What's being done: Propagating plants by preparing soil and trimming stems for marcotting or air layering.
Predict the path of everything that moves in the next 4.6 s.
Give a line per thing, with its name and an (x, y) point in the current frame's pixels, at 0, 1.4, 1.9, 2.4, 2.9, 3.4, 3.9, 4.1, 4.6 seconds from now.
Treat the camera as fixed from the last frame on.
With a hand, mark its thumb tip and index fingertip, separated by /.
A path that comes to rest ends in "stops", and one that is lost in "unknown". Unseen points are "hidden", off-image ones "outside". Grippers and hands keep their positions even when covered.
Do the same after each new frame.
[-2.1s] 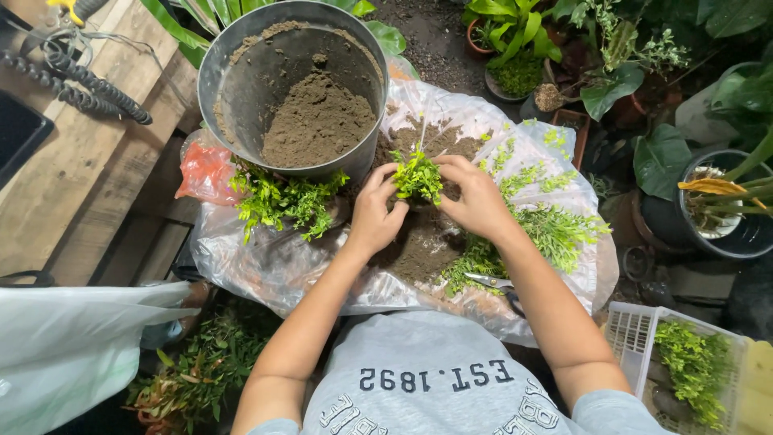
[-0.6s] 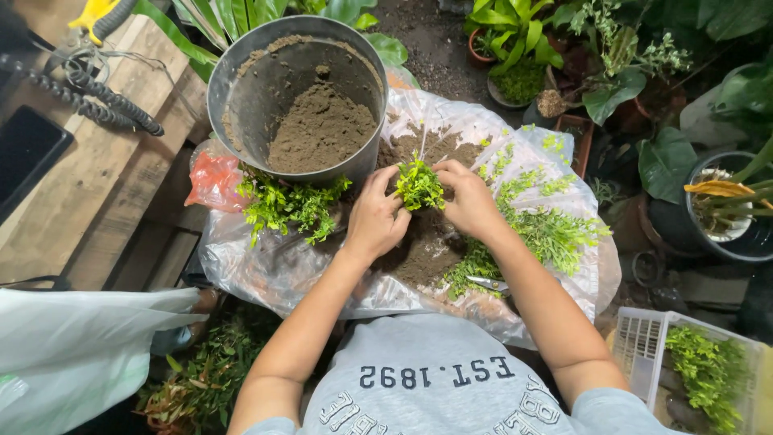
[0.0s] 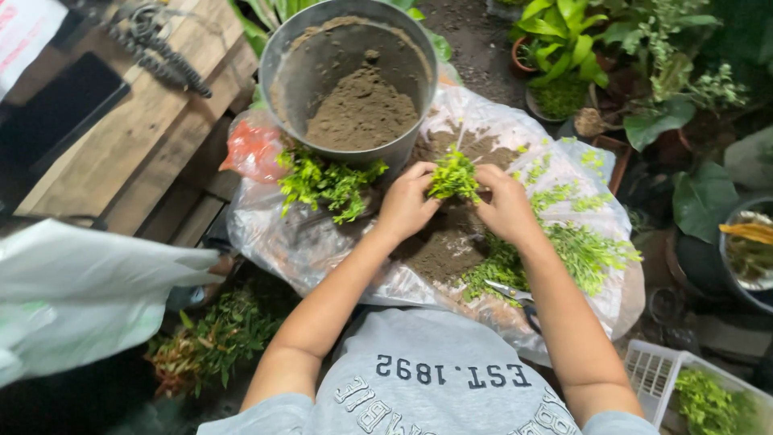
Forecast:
small green plant in a soil bag: (454, 176) (322, 201) hidden hidden hidden hidden hidden hidden hidden
bunch of bagged green seedlings: (329, 185) (329, 185) (320, 189) (329, 206) (380, 207) (502, 217) (540, 245) (530, 246) (515, 239)
left hand: (440, 199)/(445, 179) (338, 229)/(311, 198) (318, 249)/(296, 167) (316, 244)/(290, 174) (360, 256)/(336, 172) (453, 272)/(464, 187) (513, 282)/(540, 211) (498, 268)/(529, 213) (486, 246)/(532, 216)
right hand: (474, 200)/(467, 177) (348, 234)/(369, 210) (341, 234)/(377, 179) (346, 249)/(353, 200) (394, 270)/(422, 204) (456, 276)/(516, 224) (490, 278)/(542, 258) (487, 272)/(532, 253) (469, 248)/(496, 243)

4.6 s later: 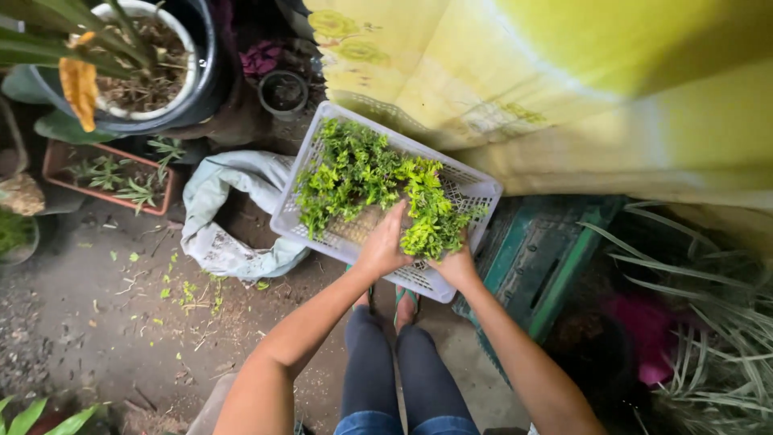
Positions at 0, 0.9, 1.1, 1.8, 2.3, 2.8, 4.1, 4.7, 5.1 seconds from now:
bunch of bagged green seedlings: (432, 215) (535, 169) (536, 202) (521, 219) (532, 215) (525, 212) stops
white plastic basket: (386, 201) (386, 201) (386, 201) (386, 201) (386, 201) (386, 201) (501, 187) (470, 163) (441, 285)
left hand: (414, 259)/(401, 200) (500, 192)/(495, 180) (499, 210)/(516, 213) (490, 230)/(505, 233) (497, 225)/(509, 238) (428, 186)/(431, 178) (413, 166)/(410, 143) (382, 201)/(382, 199) (275, 277)/(280, 255)
right hand: (426, 259)/(435, 228) (541, 205)/(544, 196) (545, 232)/(542, 226) (537, 244)/(530, 238) (560, 245)/(545, 230) (485, 234)/(474, 230) (451, 202)/(445, 200) (448, 235)/(453, 226) (446, 294)/(455, 283)

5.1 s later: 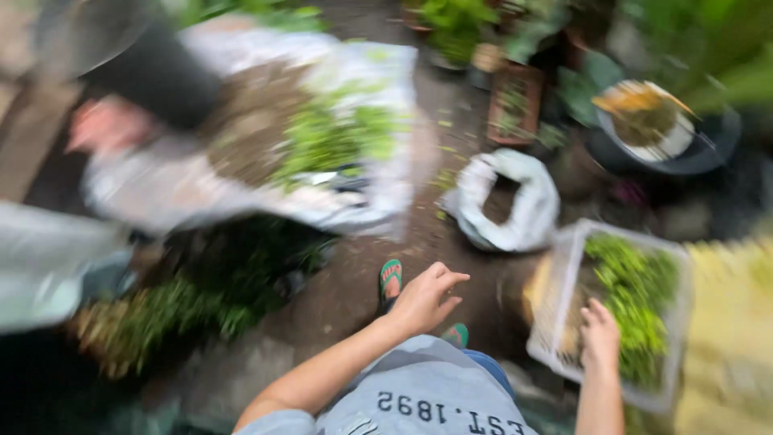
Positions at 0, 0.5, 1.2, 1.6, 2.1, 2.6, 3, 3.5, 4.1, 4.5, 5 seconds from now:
white plastic basket: (610, 312) outside stops
small clear plastic bag: hidden hidden (293, 402) (320, 394) (320, 377) (296, 334) (305, 318) (322, 303) (297, 288) (254, 270) (194, 267)
left hand: (457, 302)/(466, 279) (311, 372)/(315, 352) (286, 421)/(289, 410) (303, 412)/(302, 408) (280, 385)/(293, 383) (292, 360)/(290, 340) (301, 387)/(296, 349) (305, 331)/(303, 301) (280, 302)/(272, 283) (250, 307)/(245, 306) (188, 298)/(184, 295)
right hand: (581, 307)/(588, 294) (418, 341)/(413, 322) (289, 377)/(277, 357) (313, 424)/(309, 404) (304, 391)/(303, 346) (288, 368)/(283, 349) (311, 325)/(310, 312) (311, 304)/(306, 295) (292, 306)/(293, 298) (275, 288)/(255, 274) (213, 309)/(214, 292)

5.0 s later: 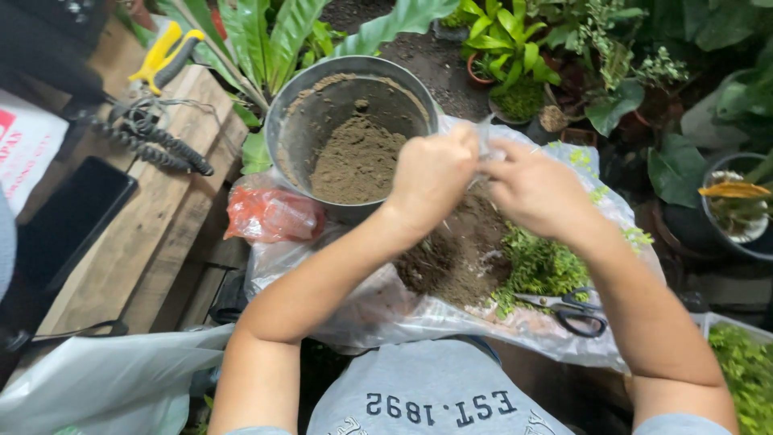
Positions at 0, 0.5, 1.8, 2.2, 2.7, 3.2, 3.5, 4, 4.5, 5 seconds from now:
small clear plastic bag: (483, 143) (310, 84) (307, 89) (312, 87) (290, 65) (468, 234) (478, 190) (468, 202) (496, 186) (470, 208)
handful of brown soil: hidden hidden hidden hidden (360, 139) (516, 194) (527, 203) (499, 213) (506, 232) (510, 226)
left hand: (465, 156)/(465, 152) (286, 79)/(283, 64) (284, 85)/(285, 68) (286, 82)/(288, 66) (249, 62)/(247, 27) (460, 218)/(461, 220) (465, 192)/(469, 165) (462, 204)/(469, 184) (511, 168)/(499, 171) (471, 219)/(468, 218)
right hand: (498, 184)/(483, 172) (343, 149)/(349, 148) (316, 189)/(312, 180) (307, 186)/(326, 179) (330, 116)/(328, 123) (517, 169)/(502, 172) (528, 178)/(505, 177) (499, 193)/(484, 195) (499, 207)/(488, 213) (512, 206)/(492, 205)

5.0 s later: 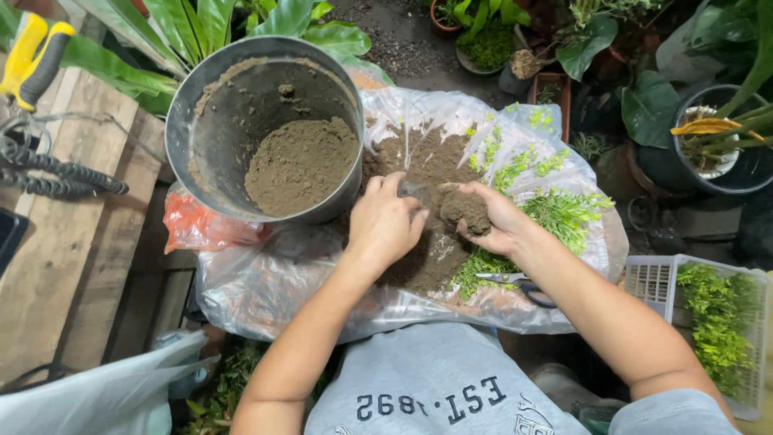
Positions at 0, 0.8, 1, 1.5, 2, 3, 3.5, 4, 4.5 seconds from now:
small clear plastic bag: (418, 196) (419, 207) (425, 206) (419, 201) (413, 195) (404, 191) (405, 183) (394, 189) (365, 184)
handful of brown soil: (463, 209) (446, 224) (446, 212) (428, 197) hidden hidden hidden hidden hidden
left hand: (417, 210)/(414, 209) (401, 217)/(415, 183) (411, 219)/(422, 186) (405, 210)/(408, 185) (396, 204)/(397, 183) (393, 197)/(390, 183) (378, 183)/(383, 168) (377, 186)/(387, 167) (371, 197)/(378, 177)
right hand: (463, 189)/(444, 189) (439, 199)/(425, 205) (441, 183)/(430, 194) (436, 210)/(435, 186) (425, 197)/(411, 177) (419, 178)/(426, 166) (424, 178)/(431, 171) (449, 131)/(451, 115) (291, 157)/(284, 152)

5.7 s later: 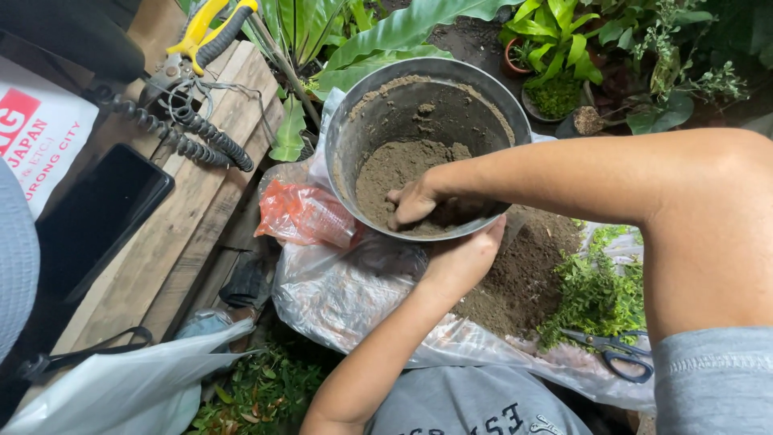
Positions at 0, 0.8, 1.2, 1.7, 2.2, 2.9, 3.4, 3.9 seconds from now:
small clear plastic bag: hidden (499, 219) (526, 231) (527, 238) (525, 238) (527, 235) (526, 236) (520, 236)
handful of brown soil: hidden (512, 108) (575, 218) (547, 259) (544, 247) (528, 234) hidden hidden
left hand: (466, 223)/(489, 205) (491, 243)/(493, 220) (516, 235)/(521, 213) (513, 244)/(526, 215) (511, 249)/(523, 216) (512, 241)/(517, 214) (511, 238)/(513, 211) (508, 241)/(510, 214)
right hand: (390, 229)/(389, 198) (498, 78)/(484, 84) (586, 195)/(556, 196) (550, 238)/(526, 236) (561, 226)/(541, 225) (542, 239)/(529, 212) (549, 241)/(537, 225) (525, 248)/(524, 235)

